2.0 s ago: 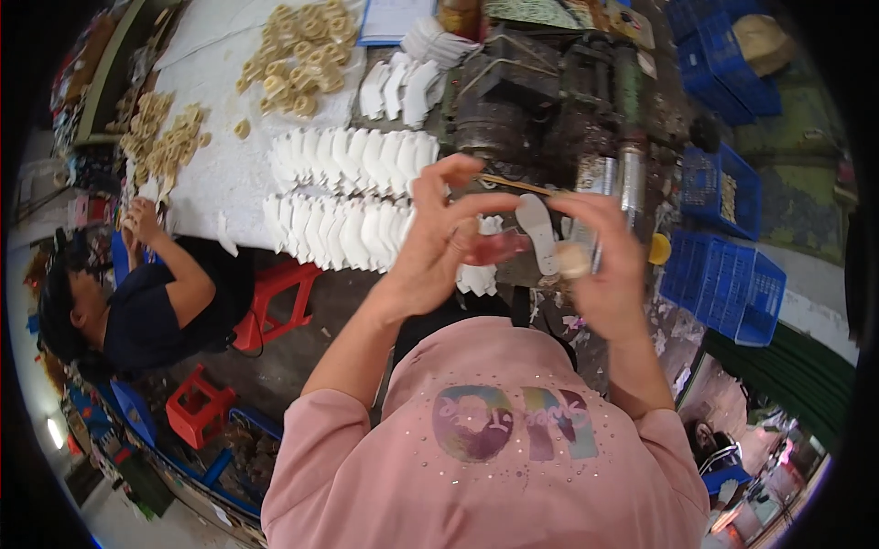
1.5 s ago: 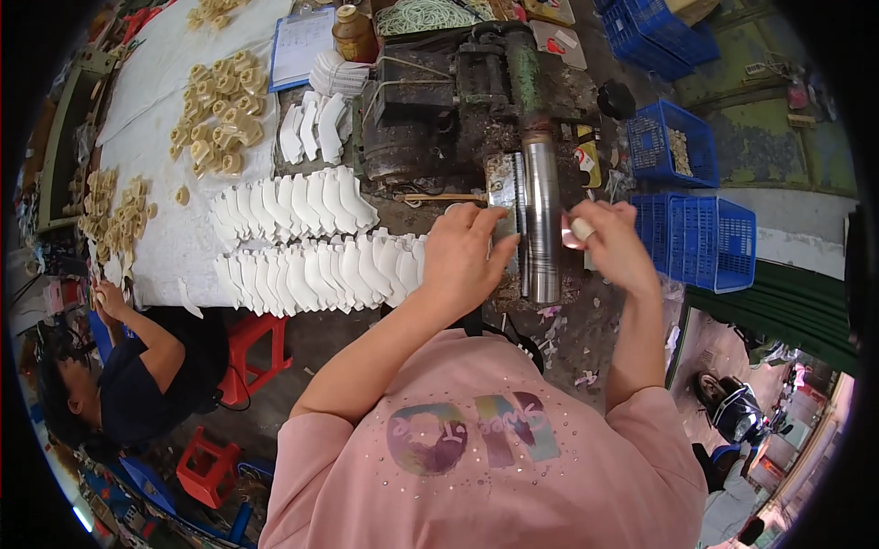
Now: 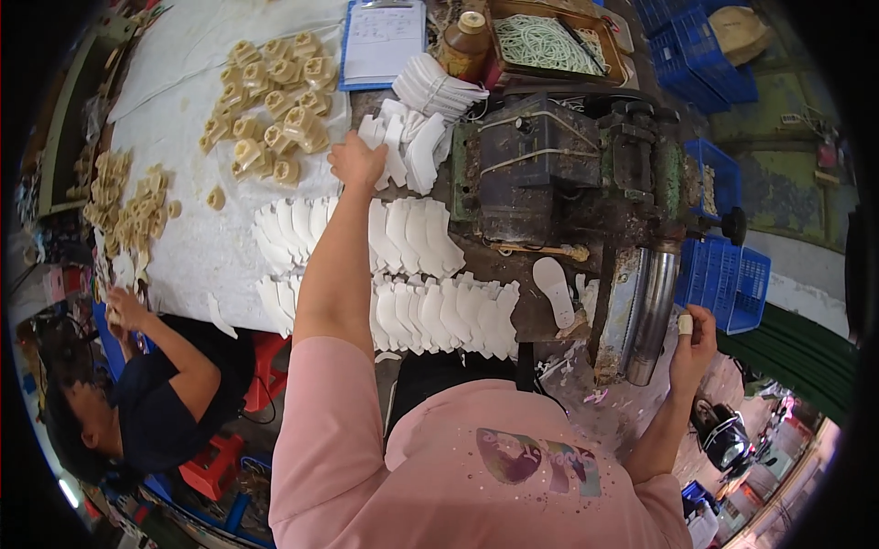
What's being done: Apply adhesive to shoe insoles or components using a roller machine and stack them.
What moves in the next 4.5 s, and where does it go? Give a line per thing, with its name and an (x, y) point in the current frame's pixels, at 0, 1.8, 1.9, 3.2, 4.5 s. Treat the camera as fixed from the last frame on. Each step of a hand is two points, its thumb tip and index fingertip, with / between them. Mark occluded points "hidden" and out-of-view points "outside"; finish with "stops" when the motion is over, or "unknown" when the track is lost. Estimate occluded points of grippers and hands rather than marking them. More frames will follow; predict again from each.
stack of pink-and-white shoe pieces: (402, 148) (428, 135) (430, 134) (544, 368) (636, 435)
left hand: (382, 149)/(357, 139) (442, 158)/(398, 130) (442, 160)/(398, 130) (494, 357)/(573, 279) (610, 393)/(574, 300)
right hand: (684, 318)/(686, 309) (675, 333)/(680, 320) (674, 333)/(680, 320) (498, 359)/(525, 281) (591, 371)/(608, 361)

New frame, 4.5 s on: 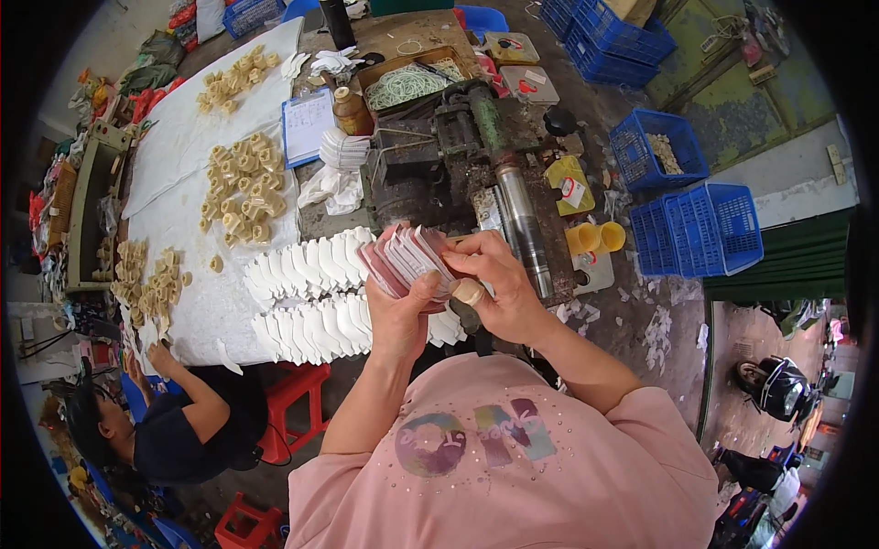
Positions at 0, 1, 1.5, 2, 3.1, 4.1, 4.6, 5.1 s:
stack of pink-and-white shoe pieces: (408, 262) (428, 261) (434, 270) (439, 272) (428, 291) (406, 285) (442, 271) (420, 290)
pink-and-white shoe piece: hidden hidden hidden hidden hidden hidden (555, 217) (451, 261)
left hand: (441, 275)/(407, 227) (470, 276)/(425, 233) (478, 277)/(428, 242) (482, 279)/(431, 244) (430, 315)/(421, 269) (447, 295)/(409, 251) (449, 286)/(433, 243) (423, 312)/(415, 265)
right hand: (456, 283)/(442, 258) (472, 265)/(477, 253) (477, 268)/(470, 248) (485, 274)/(483, 261) (564, 217)/(559, 201) (449, 277)/(447, 265) (574, 215)/(576, 215) (565, 214)/(562, 201)

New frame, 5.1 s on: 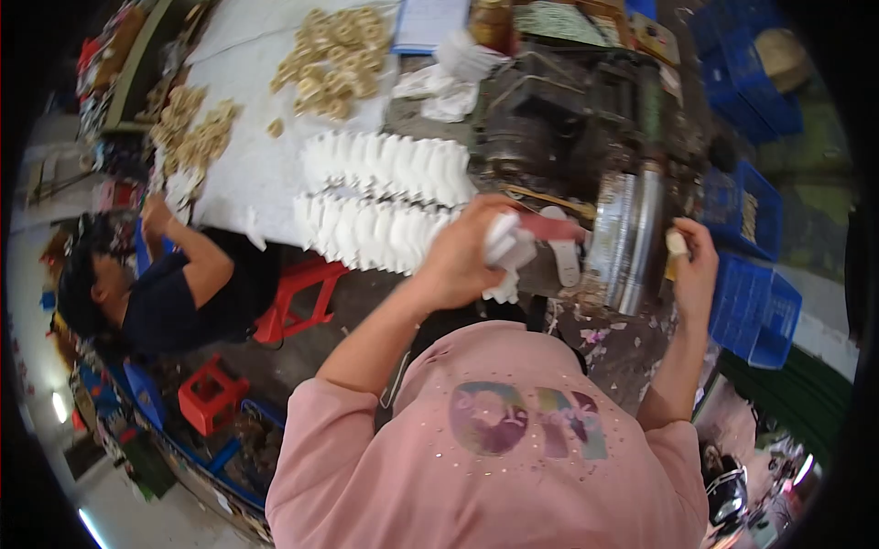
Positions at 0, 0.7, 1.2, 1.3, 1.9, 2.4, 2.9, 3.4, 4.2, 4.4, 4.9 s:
stack of pink-and-white shoe pieces: (507, 243) (340, 216) (503, 225) (511, 224) (585, 269) (362, 202) (300, 241) (502, 223) (585, 265) (495, 231) (289, 254)
pink-and-white shoe piece: hidden hidden hidden hidden (643, 258) (387, 178) hidden hidden hidden hidden hidden
pink-and-white shoe piece: hidden hidden hidden hidden hidden hidden hidden hidden (604, 244) (537, 221) hidden
left hand: (499, 267)/(513, 214) (352, 242)/(344, 207) (544, 259)/(518, 192) (551, 257)/(522, 192) (558, 287)/(601, 238) (366, 217)/(367, 180) (293, 261)/(300, 238) (545, 261)/(522, 189) (566, 290)/(593, 242) (489, 258)/(504, 206) (289, 264)/(296, 245)
right hand: (673, 236)/(675, 220) (653, 243)/(649, 223) (551, 243)/(560, 240) (559, 247)/(567, 241) (652, 256)/(650, 245) (678, 233)/(680, 223) (684, 225)/(686, 207) (541, 244)/(552, 232) (659, 238)/(661, 224) (672, 238)/(673, 228) (688, 228)/(689, 212)

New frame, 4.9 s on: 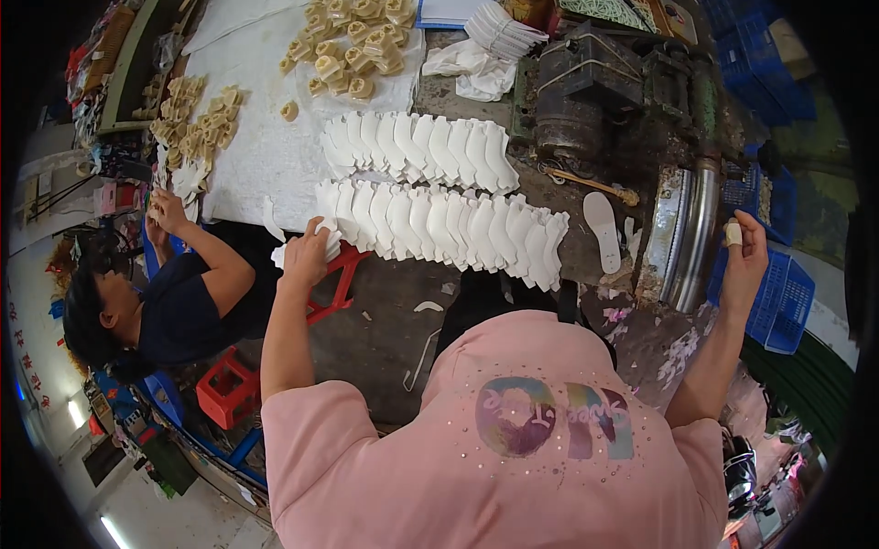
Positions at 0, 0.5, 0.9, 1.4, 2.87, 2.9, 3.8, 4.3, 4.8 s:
stack of pink-and-white shoe pieces: (316, 244) (508, 213) (581, 224) (544, 191) (328, 208) (334, 199) (637, 264) (506, 187) (486, 188)
pink-and-white shoe piece: hidden hidden hidden hidden hidden hidden (697, 249) (556, 174) (500, 163)
left hand: (317, 255)/(323, 234) (543, 247)/(523, 177) (624, 260)/(594, 185) (574, 216)/(554, 168) (333, 232)/(329, 201) (347, 223)/(338, 187) (619, 273)/(651, 224) (507, 214)/(520, 163) (470, 200)/(489, 177)
right hand: (732, 228)/(734, 212) (591, 244)/(595, 227) (619, 239)/(627, 239) (723, 248)/(727, 245) (725, 236)/(728, 215) (718, 237)/(720, 214) (705, 255)/(704, 254) (716, 243)/(718, 228) (721, 243)/(724, 226)

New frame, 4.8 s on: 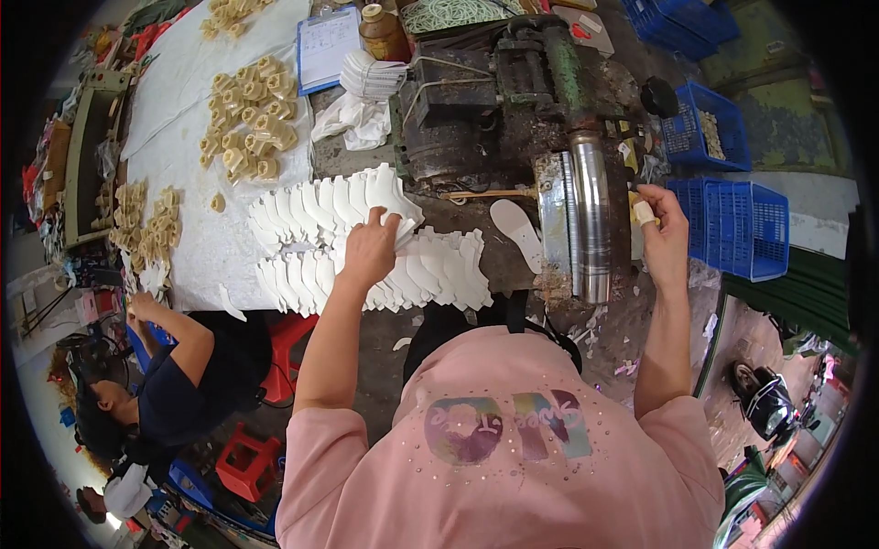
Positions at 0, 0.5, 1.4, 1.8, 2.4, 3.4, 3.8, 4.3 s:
stack of pink-and-white shoe pieces: (393, 231) (453, 237) (473, 242) (478, 239) stops
left hand: (381, 245)/(393, 220) (510, 275)/(469, 200) (535, 273)/(480, 195) (530, 268)/(481, 196) (532, 267)/(484, 196) (531, 268)/(490, 202) (504, 246)/(485, 203) (510, 248)/(492, 204)
right hand: (639, 207)/(638, 188) (506, 251)/(507, 238) (529, 255)/(531, 236) (527, 249)/(528, 230) (529, 250)/(539, 224) (532, 262)/(529, 242) (536, 262)/(538, 255) (529, 252)/(531, 233)

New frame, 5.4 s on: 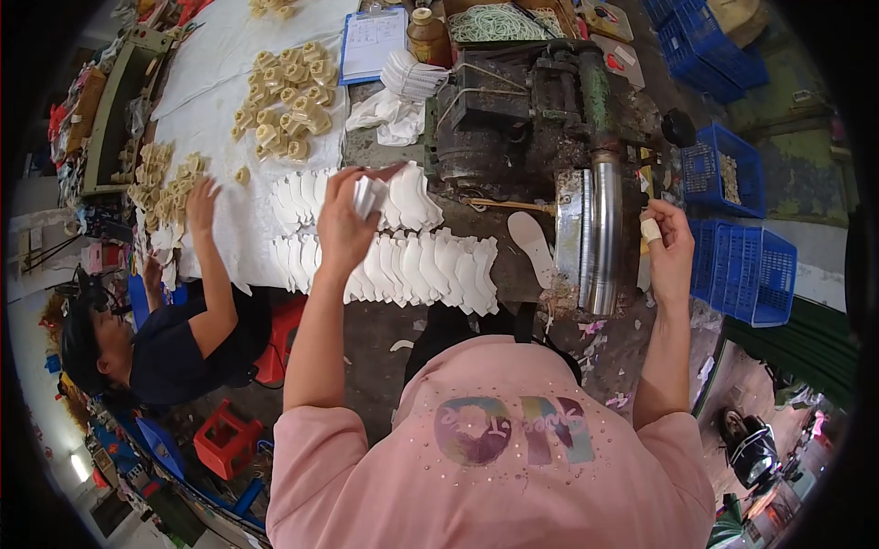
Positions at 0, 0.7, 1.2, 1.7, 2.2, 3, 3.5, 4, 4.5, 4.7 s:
stack of pink-and-white shoe pieces: (368, 198) (422, 216) (484, 242) (545, 273) (400, 207) (436, 228) (496, 249) (538, 274) (426, 223) (344, 199)
pink-and-white shoe piece: hidden hidden hidden (621, 245) (433, 189) hidden hidden hidden hidden hidden
pink-and-white shoe piece: hidden hidden hidden hidden hidden hidden hidden (630, 238) (477, 211) (353, 165)
left hand: (374, 209)/(367, 175) (460, 243)/(442, 193) (539, 283)/(500, 202) (533, 290)/(565, 240) (407, 230)/(403, 186) (469, 264)/(450, 195) (543, 281)/(503, 207) (528, 288)/(559, 244) (433, 246)/(436, 199) (344, 212)/(342, 182)
right hand: (645, 222)/(647, 202) (558, 251)/(562, 225) (535, 254)/(547, 251) (633, 243)/(633, 239) (641, 227)/(643, 214) (552, 258)/(557, 238) (543, 262)/(551, 256) (649, 240)/(648, 236) (640, 226)/(641, 217) (633, 227)/(636, 215)

